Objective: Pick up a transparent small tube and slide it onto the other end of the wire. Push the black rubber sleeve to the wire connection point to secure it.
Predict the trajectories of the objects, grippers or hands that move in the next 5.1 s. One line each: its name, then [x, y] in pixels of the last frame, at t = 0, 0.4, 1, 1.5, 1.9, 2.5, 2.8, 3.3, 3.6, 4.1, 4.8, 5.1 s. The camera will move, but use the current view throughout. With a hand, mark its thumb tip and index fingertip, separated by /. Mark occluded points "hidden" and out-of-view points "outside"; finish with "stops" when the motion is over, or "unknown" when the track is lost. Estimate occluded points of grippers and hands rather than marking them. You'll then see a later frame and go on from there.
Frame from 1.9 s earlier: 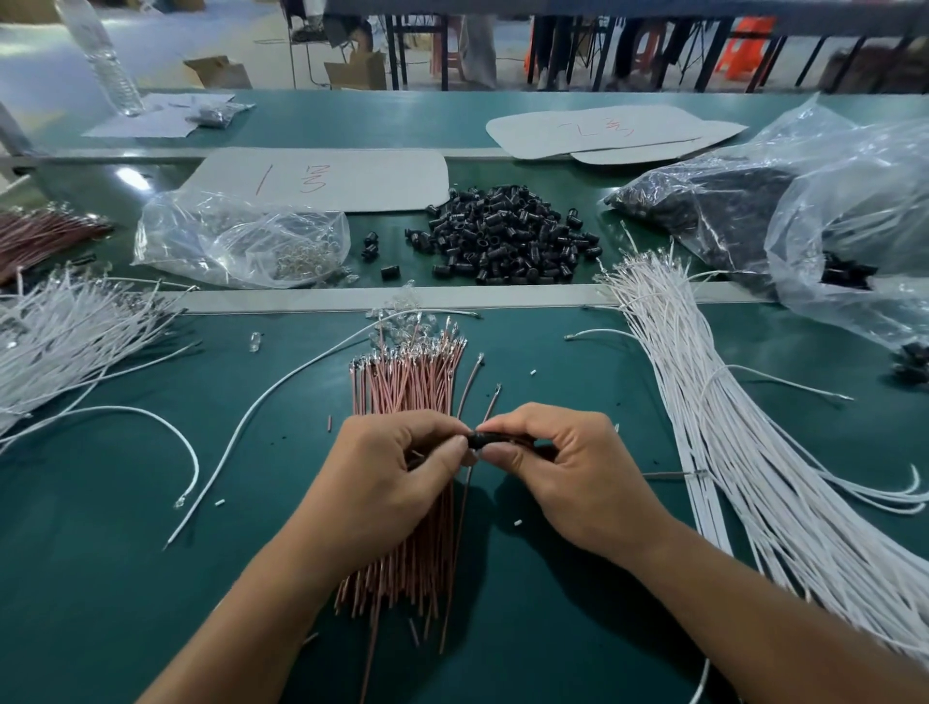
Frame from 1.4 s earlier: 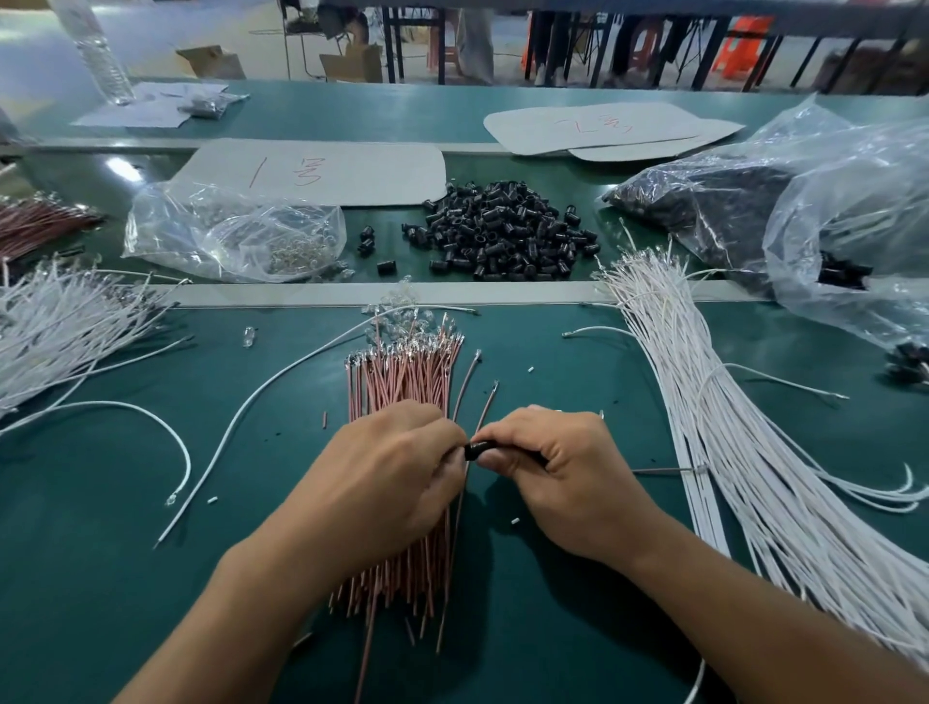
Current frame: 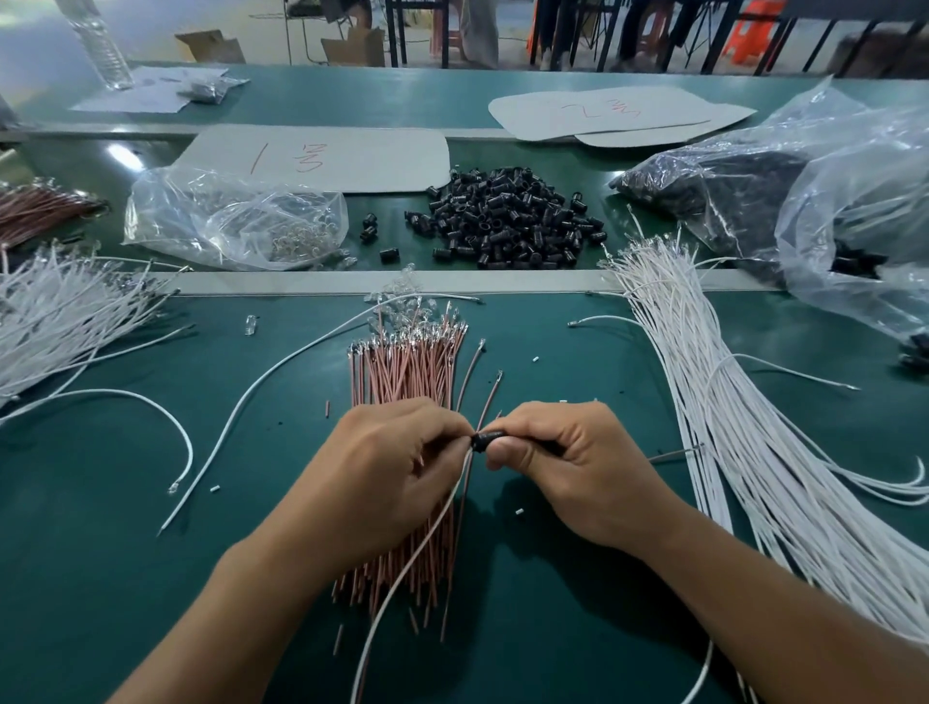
black rubber sleeve: [486, 440] [487, 449] [472, 433] [479, 435] [489, 422] [501, 412] [469, 433] [408, 406] [427, 414] [464, 427] [467, 437] [461, 439]
white wire: [408, 566] [401, 574] [375, 586] [369, 590] [375, 564] [346, 537] [288, 647] [461, 402] [472, 399] [287, 483] [264, 464] [258, 460]
reddish-brown wire: [662, 457] [664, 457] [675, 462] [668, 459] [540, 428] [469, 413] [273, 495] [452, 386] [245, 507] [272, 498] [286, 490] [291, 493]
left hand: [467, 438]/[470, 442] [455, 419]/[459, 442] [473, 439]/[477, 428] [479, 441]/[481, 432] [445, 417]/[456, 440] [439, 422]/[422, 347] [472, 438]/[480, 433] [431, 411]/[436, 409] [451, 416]/[453, 413] [482, 431]/[485, 418] [494, 439]/[493, 425] [484, 430]/[489, 429]
right hand: [488, 443]/[479, 446] [489, 446]/[476, 437] [501, 428]/[500, 432] [490, 437]/[490, 403] [498, 419]/[497, 411] [513, 407]/[505, 392] [498, 426]/[486, 419] [550, 408]/[544, 406] [524, 409]/[515, 410] [492, 415]/[496, 425] [497, 427]/[493, 428] [497, 430]/[494, 432]

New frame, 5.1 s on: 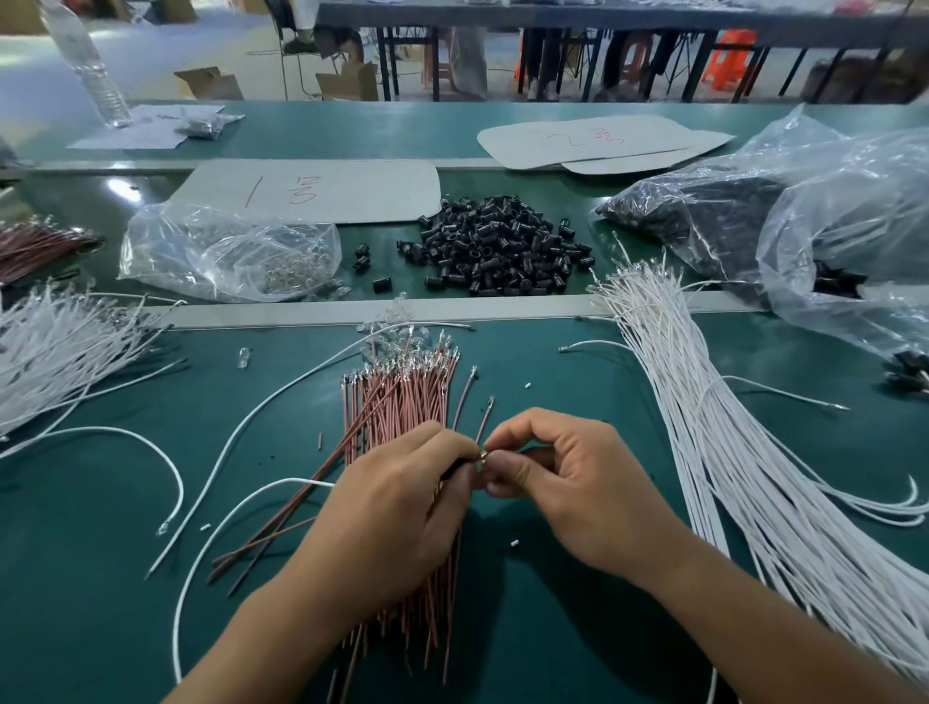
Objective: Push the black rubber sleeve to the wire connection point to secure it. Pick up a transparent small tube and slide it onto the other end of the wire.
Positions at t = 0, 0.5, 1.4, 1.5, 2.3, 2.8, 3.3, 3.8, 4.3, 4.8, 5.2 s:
black rubber sleeve: [453, 470] [437, 465] [426, 473] [425, 473] [427, 481] [424, 480] [426, 481] [422, 480] [424, 485] [424, 483] [434, 486]
white wire: [247, 499] [226, 513] [220, 507] [225, 507] [233, 508] [236, 509] [241, 507] [238, 507] [238, 508] [250, 510] [258, 517]
reddish-brown wire: [280, 533] [282, 542] [279, 544] [284, 545] [287, 547] [286, 544] [291, 541] [290, 542] [291, 542] [294, 545] [282, 570]
small transparent bulb-like tube: hidden hidden [495, 435] [488, 440] [483, 456] [484, 449] [483, 456] [485, 456] [487, 456] [486, 450] [478, 415]
left hand: [476, 461]/[481, 460] [473, 451]/[467, 466] [465, 451]/[471, 455] [466, 452]/[472, 455] [469, 456]/[480, 455] [474, 461]/[485, 456] [476, 462]/[487, 457] [472, 460]/[483, 459] [472, 465]/[486, 457] [483, 461]/[494, 452] [469, 435]/[476, 434]
right hand: [490, 460]/[486, 462] [415, 316]/[425, 309] [505, 436]/[494, 427] [501, 449]/[486, 435] [492, 458]/[483, 450] [494, 448]/[486, 444] [494, 457]/[483, 460] [497, 458]/[486, 458] [496, 457]/[487, 454] [493, 452]/[482, 436] [474, 445]/[471, 438]

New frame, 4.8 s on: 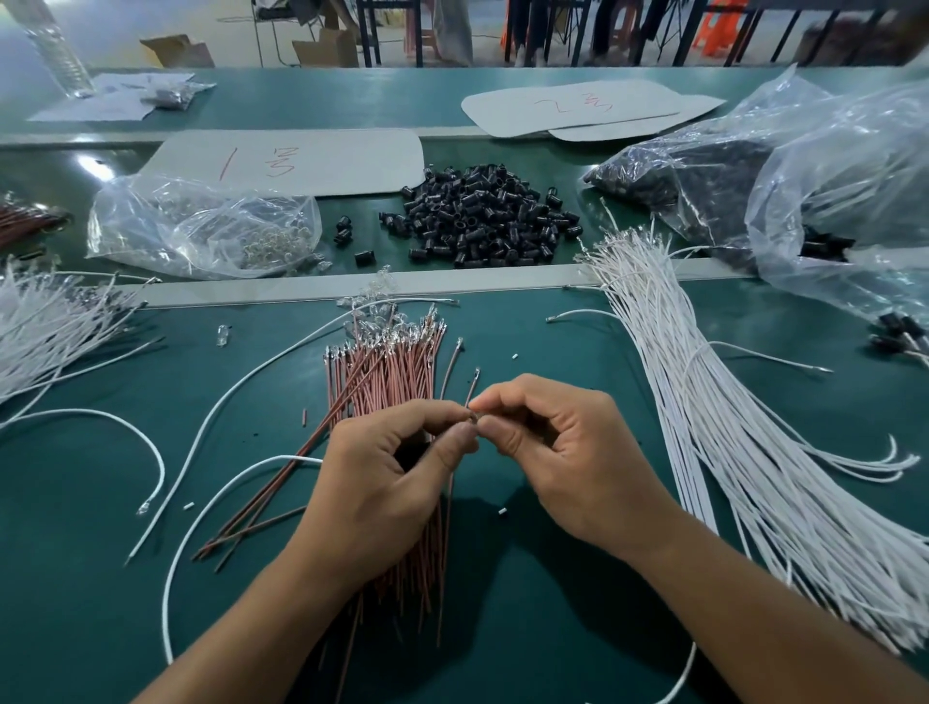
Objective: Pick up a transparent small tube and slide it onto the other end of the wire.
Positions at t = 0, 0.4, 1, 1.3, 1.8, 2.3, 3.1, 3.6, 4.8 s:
black rubber sleeve: [411, 453] [420, 455] [435, 458] [422, 442] [433, 448] [452, 458] [449, 488] [414, 495] [470, 430]
white wire: [231, 483] [239, 489] [246, 495] [246, 494] [249, 503] [254, 522] [255, 525] [225, 517] [220, 521]
reddish-brown wire: [279, 517] [266, 541] hidden hidden hidden [386, 595] [368, 611] [304, 598] hidden
small transparent bulb-like tube: [473, 418] [464, 383] [470, 390] [450, 372] [453, 368] [454, 372] [478, 402] [474, 437] [492, 421]
left hand: [470, 430]/[481, 420] [455, 403]/[462, 402] [458, 416]/[462, 409] [452, 396]/[447, 387] [455, 398]/[453, 389] [450, 406]/[454, 399] [475, 440]/[476, 426] [473, 449]/[473, 454] [460, 430]/[461, 461]
right hand: [480, 421]/[469, 405] [461, 413]/[457, 406] [460, 424]/[462, 418] [462, 413]/[460, 403] [472, 406]/[462, 404] [470, 411]/[465, 395] [467, 444]/[476, 431] [468, 446]/[459, 425] [492, 418]/[481, 398]

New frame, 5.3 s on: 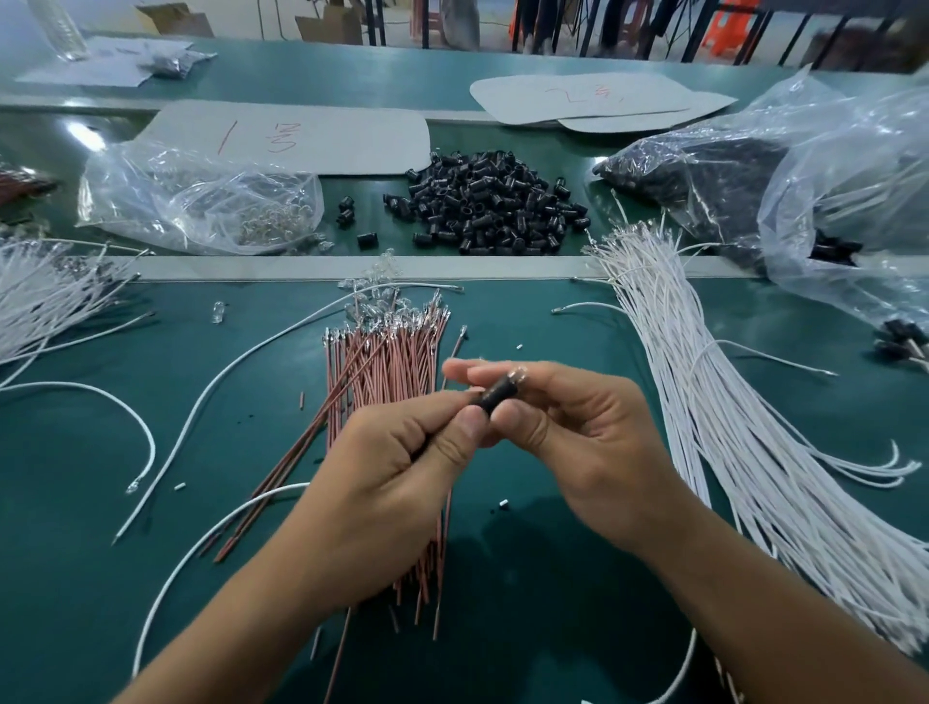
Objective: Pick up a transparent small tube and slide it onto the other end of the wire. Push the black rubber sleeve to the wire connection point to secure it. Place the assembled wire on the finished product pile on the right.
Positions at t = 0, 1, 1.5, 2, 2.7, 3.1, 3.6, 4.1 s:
black rubber sleeve: [496, 395] [793, 370] [872, 363] hidden hidden hidden hidden hidden
white wire: hidden hidden hidden hidden [560, 324] [612, 300] [601, 321] [546, 350]
left hand: [483, 413]/[515, 435] [442, 424]/[432, 435] [445, 427]/[436, 442] [441, 424]/[433, 441] [475, 425]/[507, 385] [449, 417]/[476, 430] [378, 390]/[389, 400] [383, 376]/[386, 398]

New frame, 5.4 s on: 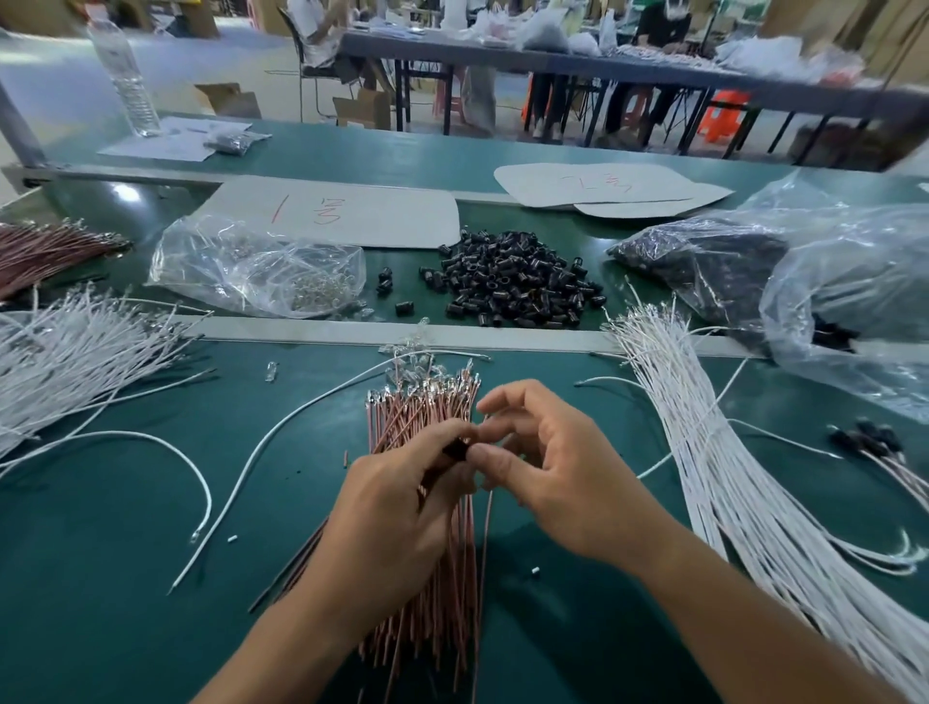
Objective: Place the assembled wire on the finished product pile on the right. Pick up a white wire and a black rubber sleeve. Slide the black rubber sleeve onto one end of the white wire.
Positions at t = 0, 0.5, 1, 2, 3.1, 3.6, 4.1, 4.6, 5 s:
white wire: [656, 466] [670, 483] [666, 471] [663, 470] [652, 469] [655, 474] [642, 489] [628, 495] [632, 498]
black rubber sleeve: [457, 449] [443, 450] [458, 446] [476, 459] [483, 470] [471, 464] stops
left hand: [472, 464]/[484, 426] [460, 455]/[471, 420] [473, 466]/[454, 432] [489, 479]/[455, 427] [481, 482]/[477, 462] [475, 477]/[472, 452] stops
right hand: [466, 454]/[474, 418] [508, 455]/[487, 448] [504, 456]/[504, 459] [499, 463]/[499, 450] [500, 471]/[504, 486] [502, 464]/[493, 457] [495, 469]/[491, 472] [491, 457]/[488, 471] [488, 466]/[486, 473]

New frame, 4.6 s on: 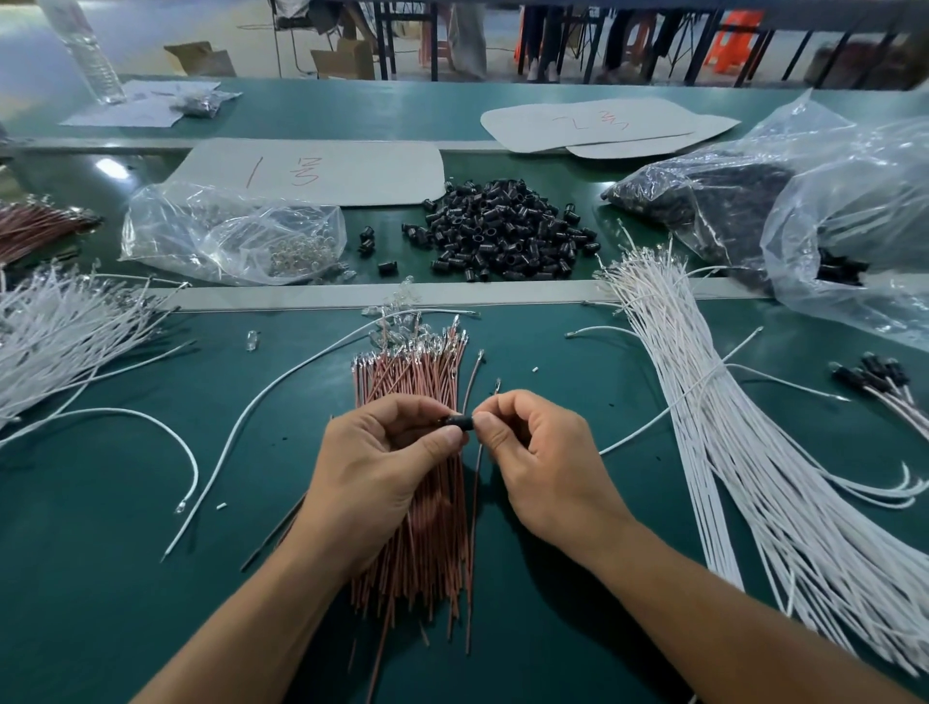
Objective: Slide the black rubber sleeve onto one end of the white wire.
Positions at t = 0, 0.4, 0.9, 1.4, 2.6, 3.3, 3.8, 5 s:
white wire: [617, 444] [622, 447] [623, 444] [622, 444] [442, 412] [246, 510] [268, 489] [303, 469]
black rubber sleeve: [459, 422] [459, 426] [466, 436] [462, 426] [485, 401] [387, 375] [412, 406] [455, 424]
reddish-brown wire: hidden hidden hidden hidden hidden [465, 446] [507, 364] [644, 440]
left hand: [460, 435]/[454, 417] [462, 437]/[456, 413] [464, 443]/[464, 422] [448, 431]/[455, 424] [442, 417]/[442, 381] [382, 383]/[401, 386] [415, 422]/[426, 400] [460, 435]/[459, 413]
right hand: [476, 414]/[475, 428] [475, 423]/[473, 430] [475, 432]/[474, 442] [469, 430]/[463, 419] [491, 397]/[485, 389] [458, 536]/[458, 547] [540, 360]/[528, 351] [491, 409]/[488, 411]

